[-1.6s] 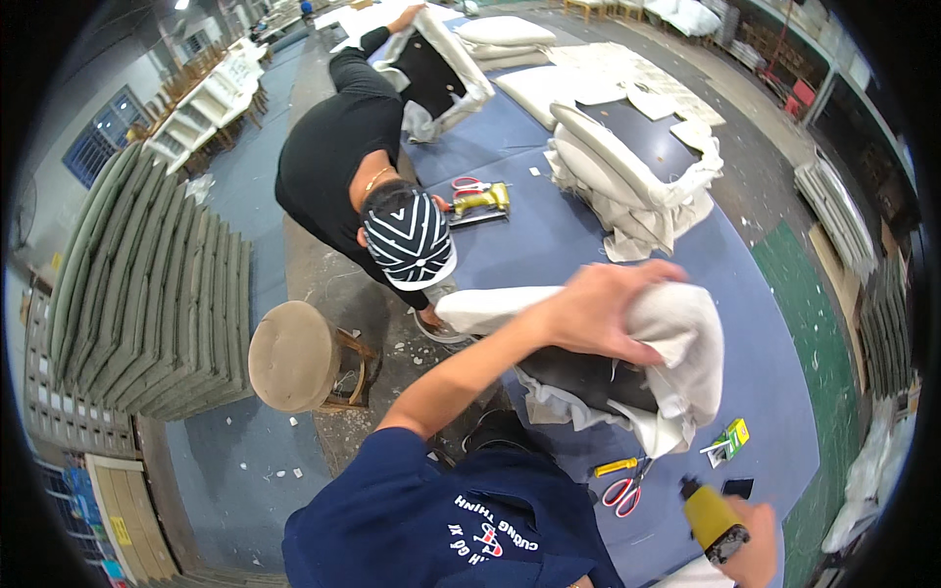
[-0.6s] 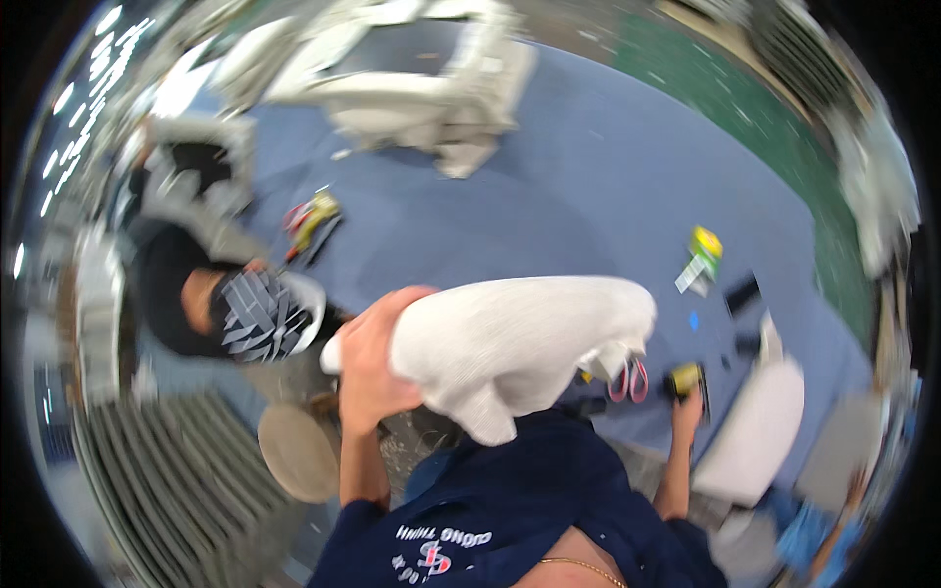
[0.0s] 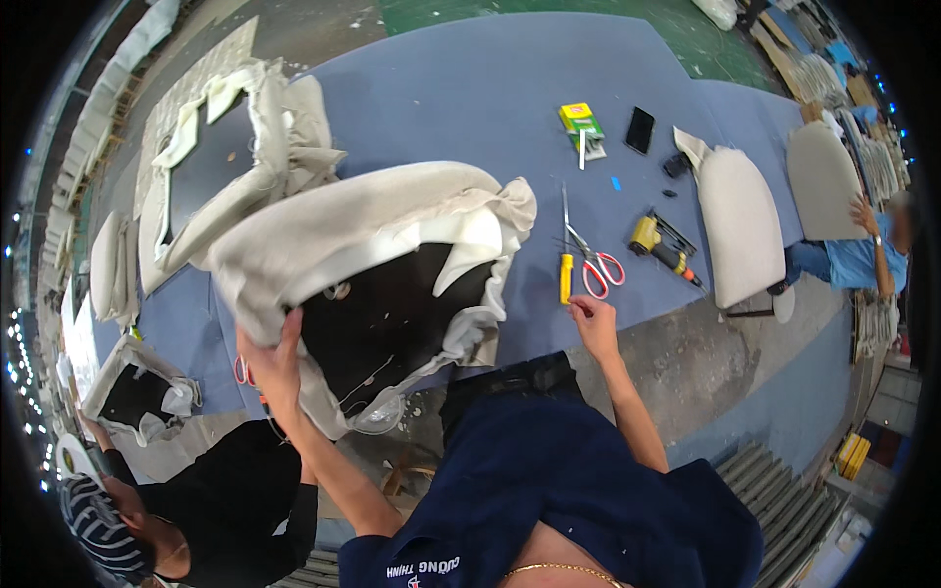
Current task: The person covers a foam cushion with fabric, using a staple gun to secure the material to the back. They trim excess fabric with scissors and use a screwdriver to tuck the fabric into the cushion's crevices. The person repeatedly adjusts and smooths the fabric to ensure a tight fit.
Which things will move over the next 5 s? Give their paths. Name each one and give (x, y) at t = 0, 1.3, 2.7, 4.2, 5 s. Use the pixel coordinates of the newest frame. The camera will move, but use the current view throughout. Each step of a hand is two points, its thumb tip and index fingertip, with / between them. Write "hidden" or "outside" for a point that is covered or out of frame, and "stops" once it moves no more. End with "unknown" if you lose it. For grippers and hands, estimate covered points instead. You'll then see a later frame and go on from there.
beige fabric-covered seat cushion: (379, 287) (396, 270) (399, 370) (448, 328) (428, 292)
wad of white fiber stuffing: hidden hidden (365, 279) hidden (314, 280)
left hand: (291, 312)/(263, 299) (344, 243)/(287, 180) (381, 316)/(348, 254) (355, 282)/(370, 258) (354, 250)/(359, 223)
right hand: (573, 305)/(571, 300) (503, 251)/(500, 249) (365, 264)/(368, 232) (376, 299)/(386, 275) (573, 231)/(568, 222)

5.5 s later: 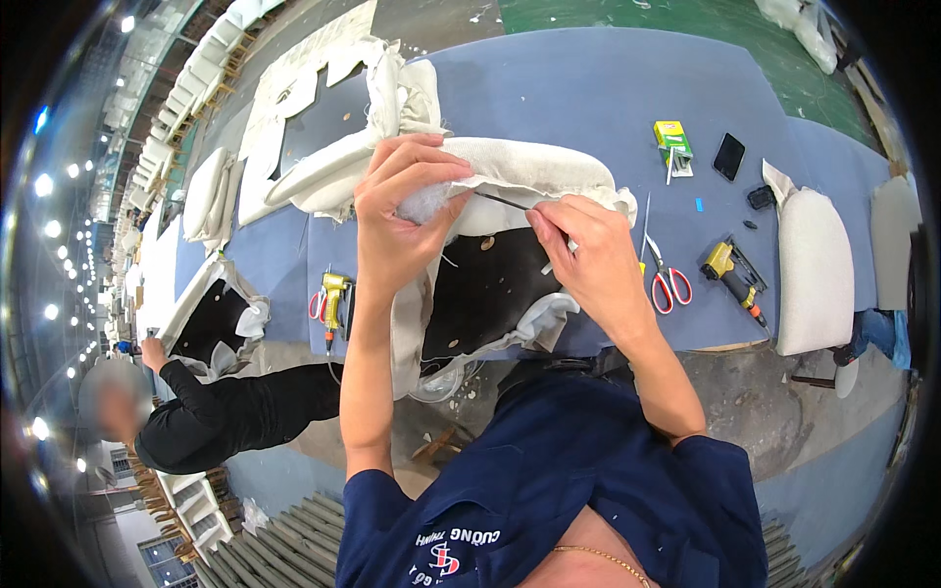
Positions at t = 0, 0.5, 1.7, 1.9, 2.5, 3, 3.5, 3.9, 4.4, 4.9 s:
beige fabric-covered seat cushion: (500, 250) (513, 253) (526, 293) (545, 295) (565, 332) (568, 355) (581, 360) (587, 358) (594, 352) (595, 352)
wad of white fiber stuffing: (423, 201) (447, 262) (379, 328) (451, 326) (485, 401) (569, 440) (554, 486) (581, 482) (601, 451) (601, 459)
left hand: (464, 192)/(467, 172) (489, 251)/(501, 231) (408, 325)/(365, 252) (529, 346)/(509, 238) (561, 398)/(567, 302) (604, 496)/(628, 402) (613, 489)/(634, 406) (623, 487)/(644, 415) (634, 466)/(645, 399) (638, 467)/(647, 401)
right hand: (534, 222)/(543, 222) (544, 238)/(548, 232) (594, 303)/(600, 300) (595, 315)/(602, 309) (609, 363)/(613, 343) (644, 445)/(662, 426) (657, 457)/(658, 426) (675, 462)/(678, 433) (662, 435)/(676, 415) (664, 457)/(675, 428)

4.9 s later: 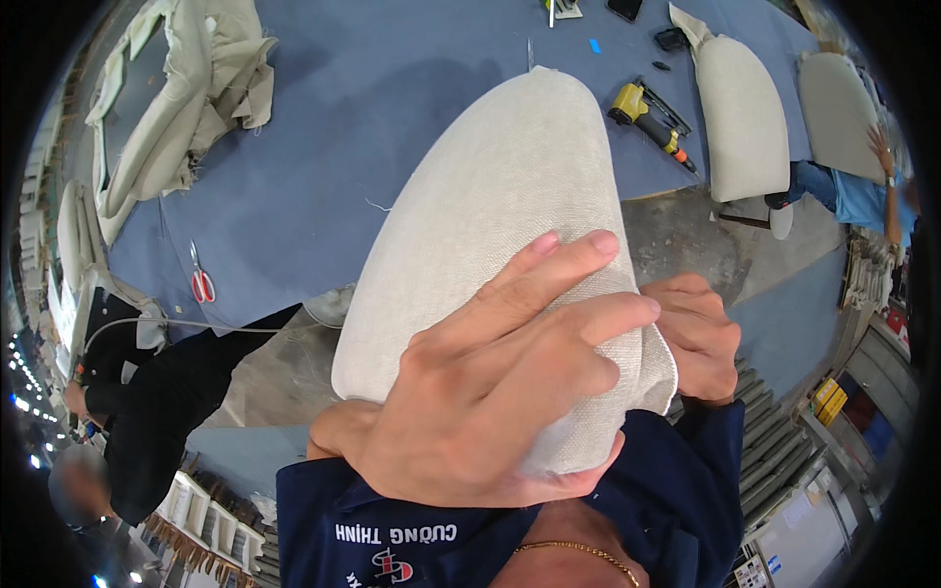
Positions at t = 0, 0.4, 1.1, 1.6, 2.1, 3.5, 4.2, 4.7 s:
beige fabric-covered seat cushion: (497, 250) (490, 250) (494, 254) (503, 243) (507, 250) (391, 272) (282, 295) (253, 172)
thin dark metal tucking rod: hidden hidden hidden hidden hidden outside (152, 78) hidden
wad of white fiber stuffing: (547, 448) (542, 455) (523, 483) (533, 449) (542, 458) (182, 185) (147, 112) hidden
left hand: (603, 423)/(607, 369) (589, 431)/(594, 357) (592, 435)/(561, 395) (589, 426)/(593, 370) (604, 413)/(610, 356) (158, 168)/(147, 130) (308, 234)/(242, 269) (146, 138)/(167, 122)
right hand: (629, 378)/(639, 344) (633, 378)/(653, 354) (628, 392)/(646, 393) (623, 387)/(635, 384) (627, 365)/(648, 355) (228, 29)/(243, 29) (156, 116)/(159, 98) unknown

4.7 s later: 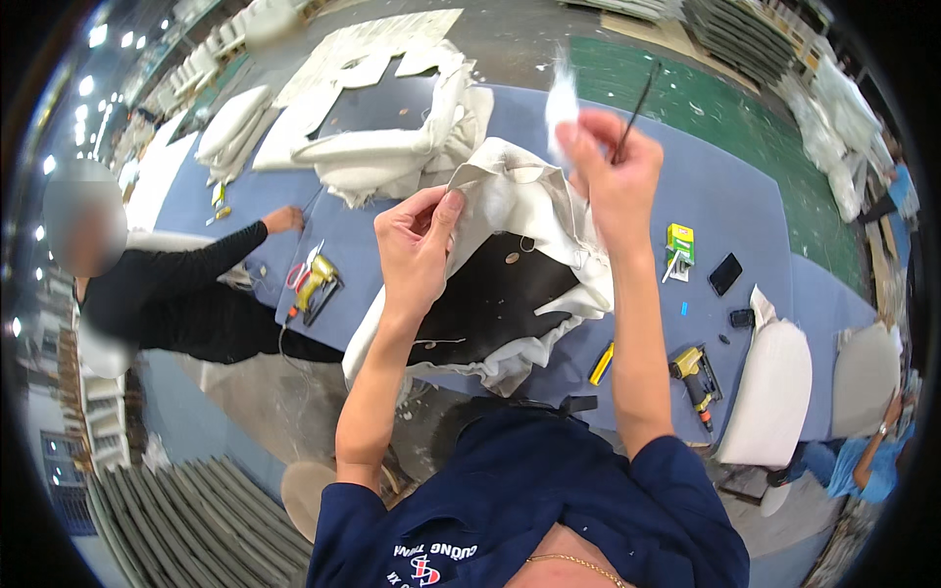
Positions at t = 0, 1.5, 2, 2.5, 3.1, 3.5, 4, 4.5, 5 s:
beige fabric-covered seat cushion: (493, 272) (537, 290) (536, 368) (563, 376) (550, 374) (552, 373) (534, 376) (550, 373) (557, 370)
thin dark metal tucking rod: (634, 115) (560, 315) hidden hidden hidden hidden hidden hidden hidden
left hand: (461, 194)/(466, 194) (542, 279)/(541, 268) (609, 352)/(639, 305) (615, 412)/(659, 394) (587, 412)/(610, 407) (594, 412)/(615, 409) (577, 381)/(605, 377) (590, 394)/(614, 389) (597, 423)/(617, 413)
right hand: (555, 130)/(555, 131) (553, 331)/(556, 317) (562, 422)/(571, 415) (583, 447)/(584, 453) (550, 461)/(553, 457) (540, 457)/(537, 444) (545, 447)/(555, 433) (552, 442)/(545, 432) (561, 464)/(564, 452)

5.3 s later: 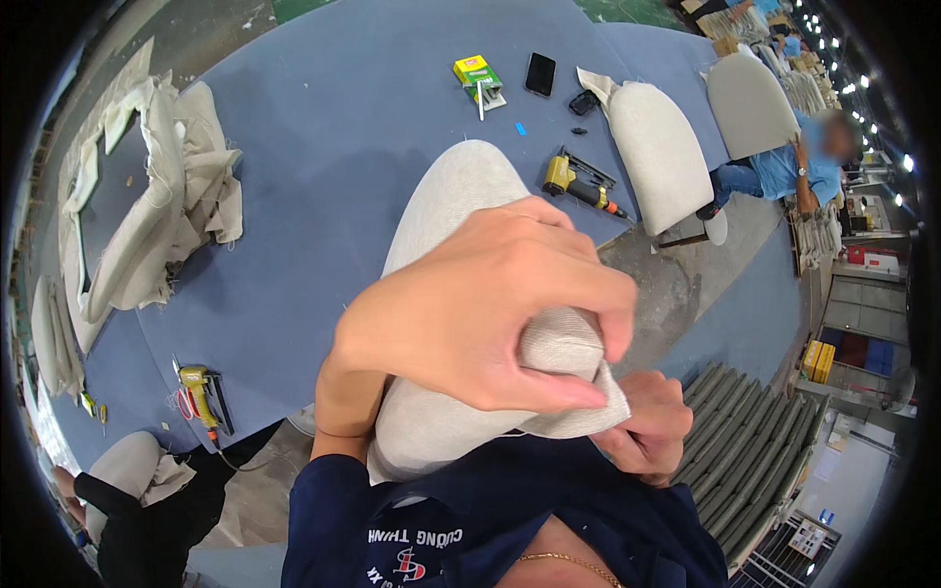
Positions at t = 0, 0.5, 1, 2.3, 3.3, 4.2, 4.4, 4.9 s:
beige fabric-covered seat cushion: (470, 309) (466, 298) (353, 283) (395, 329) (422, 326) (368, 278) (352, 270) (380, 301)
left hand: (576, 387)/(592, 351) (593, 392)/(607, 357) (393, 363)/(334, 297) (477, 437)/(380, 339) (576, 407)/(549, 338) (391, 395)/(327, 350) (354, 395)/(259, 387) (418, 389)/(278, 376)
right hand: (583, 425)/(575, 418) (633, 418)/(612, 389) (525, 285)/(527, 270) (500, 333)/(511, 310) (604, 350)/(585, 321) (514, 227)/(521, 229) (499, 200)/(501, 207) (432, 144)/(408, 161)

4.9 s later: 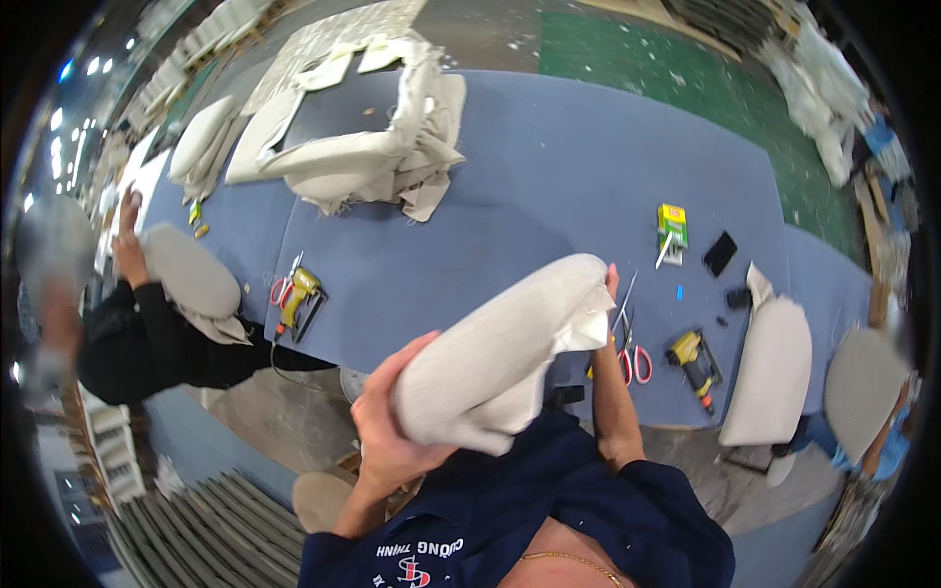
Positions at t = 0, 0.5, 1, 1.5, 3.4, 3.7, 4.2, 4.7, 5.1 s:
beige fabric-covered seat cushion: (500, 353) (543, 250) (529, 271) (523, 283) (519, 277) (517, 283) (525, 288) (525, 292) (533, 290)
yellow pneumatic staple gun: (694, 365) (694, 365) (694, 365) (694, 365) (691, 368) (690, 358) (624, 411) (534, 437) (535, 432)
left hand: (491, 425)/(420, 349) (532, 349)/(482, 268) (465, 368)/(474, 293) (458, 379)/(480, 321) (475, 347)/(457, 305) (479, 358)/(464, 311) (496, 359)/(490, 322) (485, 372)/(494, 330) (478, 378)/(472, 329)
right hand: (607, 264)/(582, 264) (515, 215)/(509, 216) (542, 316)/(546, 284) (473, 359)/(496, 320) (673, 369)/(690, 340) (683, 366)/(702, 337) (646, 394)/(650, 383) (543, 444)/(559, 421) (537, 446)/(547, 421)

